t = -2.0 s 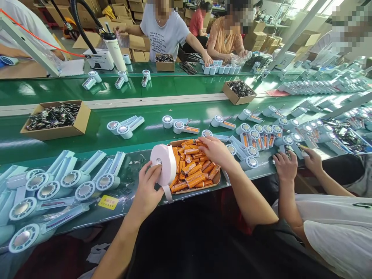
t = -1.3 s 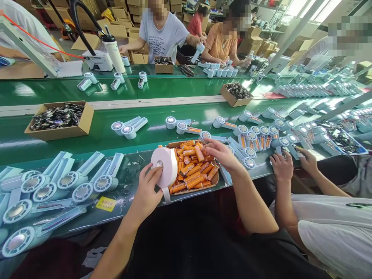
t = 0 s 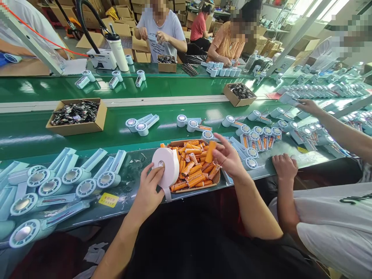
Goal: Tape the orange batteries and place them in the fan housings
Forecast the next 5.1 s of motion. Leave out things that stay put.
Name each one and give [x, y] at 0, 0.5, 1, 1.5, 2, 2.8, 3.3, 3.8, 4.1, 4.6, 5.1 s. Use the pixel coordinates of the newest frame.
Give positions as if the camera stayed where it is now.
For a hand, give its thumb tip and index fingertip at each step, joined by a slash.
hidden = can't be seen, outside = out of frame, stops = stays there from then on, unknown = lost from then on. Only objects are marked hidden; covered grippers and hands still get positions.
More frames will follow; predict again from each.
white tape roll: [166, 167] [168, 167] [168, 158] [185, 159] [191, 159] stops
orange battery: [210, 152] [200, 159] [196, 151] [273, 126] [257, 124] [196, 118] [199, 117] [198, 120] [200, 120] [204, 117] [209, 120]
light blue fan housing: [182, 120] [182, 120] [182, 120] [182, 120] [204, 116] [190, 118] [194, 118] [194, 119] [195, 116] [199, 115] [203, 118]
light blue fan housing: [146, 126] [146, 126] [146, 126] [146, 126] [146, 126] hidden hidden hidden hidden [155, 129] [146, 158]
light blue fan housing: [136, 122] [136, 122] [136, 122] [136, 122] [136, 122] [136, 122] [136, 122] [136, 122] [136, 122] [146, 132] [131, 160]
left hand: [157, 184]/[166, 169] [159, 183]/[173, 169] [167, 173]/[174, 160] [187, 177]/[189, 161] [193, 126]/[195, 123] [191, 120]/[188, 119] [191, 124]/[190, 123] [197, 118]/[194, 116] [193, 117]/[191, 111] [157, 132]/[150, 132] [157, 157]/[153, 154]
right hand: [208, 152]/[204, 142] [200, 160]/[194, 155] [194, 156]/[195, 144] [257, 128]/[264, 126] [250, 130]/[260, 120] [195, 123]/[191, 118] [198, 122]/[194, 120] [197, 125]/[193, 122] [197, 123]/[195, 123] [205, 124]/[203, 121] [211, 160]/[207, 158]

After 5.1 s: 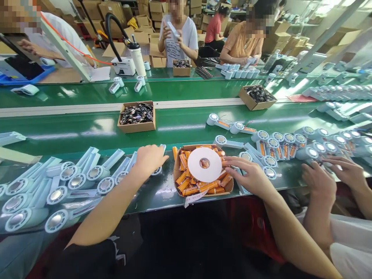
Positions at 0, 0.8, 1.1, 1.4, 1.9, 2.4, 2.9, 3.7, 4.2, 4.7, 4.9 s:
white tape roll: [205, 164] [128, 164] [139, 174] [158, 177] [180, 179] [181, 172] [198, 177] [198, 175] [199, 175] [201, 175] [197, 177]
orange battery: [175, 153] [175, 153] [172, 153] [183, 151] [207, 157] [206, 167] [225, 157] [207, 178] [206, 180] [211, 200] [223, 192]
light blue fan housing: [146, 160] [143, 168] stops
left hand: [170, 158]/[165, 155] [141, 181]/[135, 169] [144, 191]/[142, 179] [154, 194]/[159, 183] [173, 191]/[184, 182] [173, 183]/[187, 177] [200, 197]/[202, 177] [196, 176]/[199, 179] [196, 176]/[200, 178] [193, 182]/[197, 178] [165, 165]/[163, 160]
right hand: [225, 166]/[220, 163] [173, 209]/[180, 206] [172, 151]/[170, 146] [184, 153]/[190, 147] [207, 167]/[211, 165] [200, 176]/[198, 168] [228, 153]/[227, 149] [202, 181]/[195, 174] [202, 184]/[196, 176] [207, 203]/[199, 194] [222, 193]/[211, 178]

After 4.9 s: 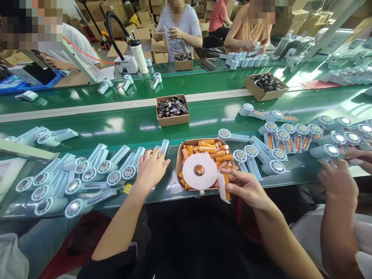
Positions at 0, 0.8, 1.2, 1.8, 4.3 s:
orange battery: [226, 186] [245, 132] [193, 121] [195, 124] [230, 123]
light blue fan housing: [161, 153] [174, 134] [183, 132] [190, 132] [221, 124]
left hand: [168, 160]/[167, 155] [167, 141]/[170, 143] [179, 136]/[181, 138] [190, 134]/[189, 130] [211, 224]/[219, 208]
right hand: [224, 187]/[214, 173] [237, 147]/[233, 136] [192, 125]/[190, 118] [196, 128]/[194, 121] [242, 162]/[240, 162]

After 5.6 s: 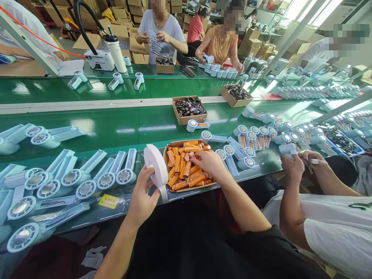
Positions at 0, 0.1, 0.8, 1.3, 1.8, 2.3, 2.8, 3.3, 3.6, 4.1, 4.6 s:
white tape roll: [156, 165] [158, 166] [170, 171] [172, 168] [183, 161] [196, 182] [179, 156] stops
orange battery: [192, 157] [193, 149] [202, 162] [200, 157] [217, 144] [256, 128] [232, 151] [198, 114] [181, 120] [178, 131] [194, 126]
light blue fan housing: [127, 170] [127, 170] [127, 170] [127, 170] [127, 170] [127, 170] [128, 165] [170, 128] [173, 128] [174, 128] [188, 123]
left hand: [159, 184]/[156, 171] [159, 185]/[158, 171] [159, 185]/[175, 174] [171, 184]/[180, 172] [185, 175]/[188, 162] [190, 190]/[201, 184] [136, 178]/[129, 176] [164, 134]/[169, 133] [172, 131]/[170, 131] [178, 125]/[175, 123] [172, 172]/[180, 160]
right hand: [191, 159]/[196, 164] [197, 154]/[199, 157] [195, 163]/[189, 159] [197, 159]/[196, 153] [217, 143]/[222, 137] [247, 129]/[251, 125] [240, 160]/[249, 150] [192, 120]/[194, 110] [179, 127]/[175, 121] [173, 137]/[174, 134] [214, 152]/[210, 155]

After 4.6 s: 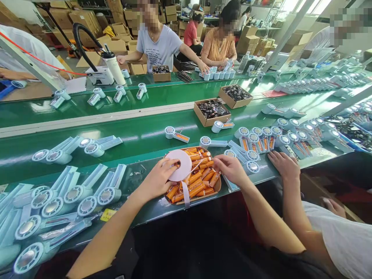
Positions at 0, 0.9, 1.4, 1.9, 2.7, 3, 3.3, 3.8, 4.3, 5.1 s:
white tape roll: [177, 165] [155, 178] [165, 171] [166, 170] [162, 183] [160, 174] [165, 173] [169, 177] [177, 174] [179, 166]
orange battery: hidden [192, 181] [170, 204] [167, 203] [182, 197] [185, 201] [190, 199] [188, 196] [203, 174] [228, 155]
light blue fan housing: [100, 146] [100, 146] [100, 146] [100, 146] [100, 146] [100, 146] [100, 146] [100, 146] [100, 146] [149, 139]
left hand: [173, 183]/[179, 170] [167, 189]/[161, 175] [179, 186]/[173, 172] [178, 186]/[171, 171] [171, 185]/[167, 181] [172, 192]/[164, 173] [163, 192]/[168, 174] [165, 191]/[175, 178] [183, 190]/[183, 175] [150, 145]/[154, 143]
right hand: [213, 160]/[210, 163] [199, 174]/[201, 164] [193, 185]/[182, 180] [191, 183]/[178, 181] [183, 195]/[179, 187] [186, 193]/[182, 184] [196, 185]/[195, 169] [187, 184]/[187, 169] [205, 166]/[207, 158] [228, 152]/[236, 142]

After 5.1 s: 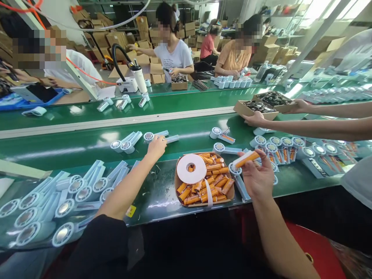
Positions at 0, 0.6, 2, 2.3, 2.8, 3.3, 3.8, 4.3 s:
white tape roll: [191, 168] [191, 168] [191, 168] [185, 168] [164, 163] [177, 176] [179, 177] [182, 170]
orange battery: [246, 159] [190, 138] hidden [218, 138] stops
orange battery: hidden hidden hidden hidden [197, 182] [209, 160] [203, 173] [208, 173]
light blue fan housing: [165, 140] [183, 144] hidden [210, 138] stops
left hand: [166, 146]/[169, 144] [187, 143]/[185, 141] [198, 165]/[198, 152] [187, 182]/[187, 170] [165, 179]/[166, 164] [176, 192]/[180, 177] [179, 194]/[184, 181] [181, 184]/[188, 175]
right hand: [244, 158]/[253, 149] [190, 142]/[188, 138] unknown

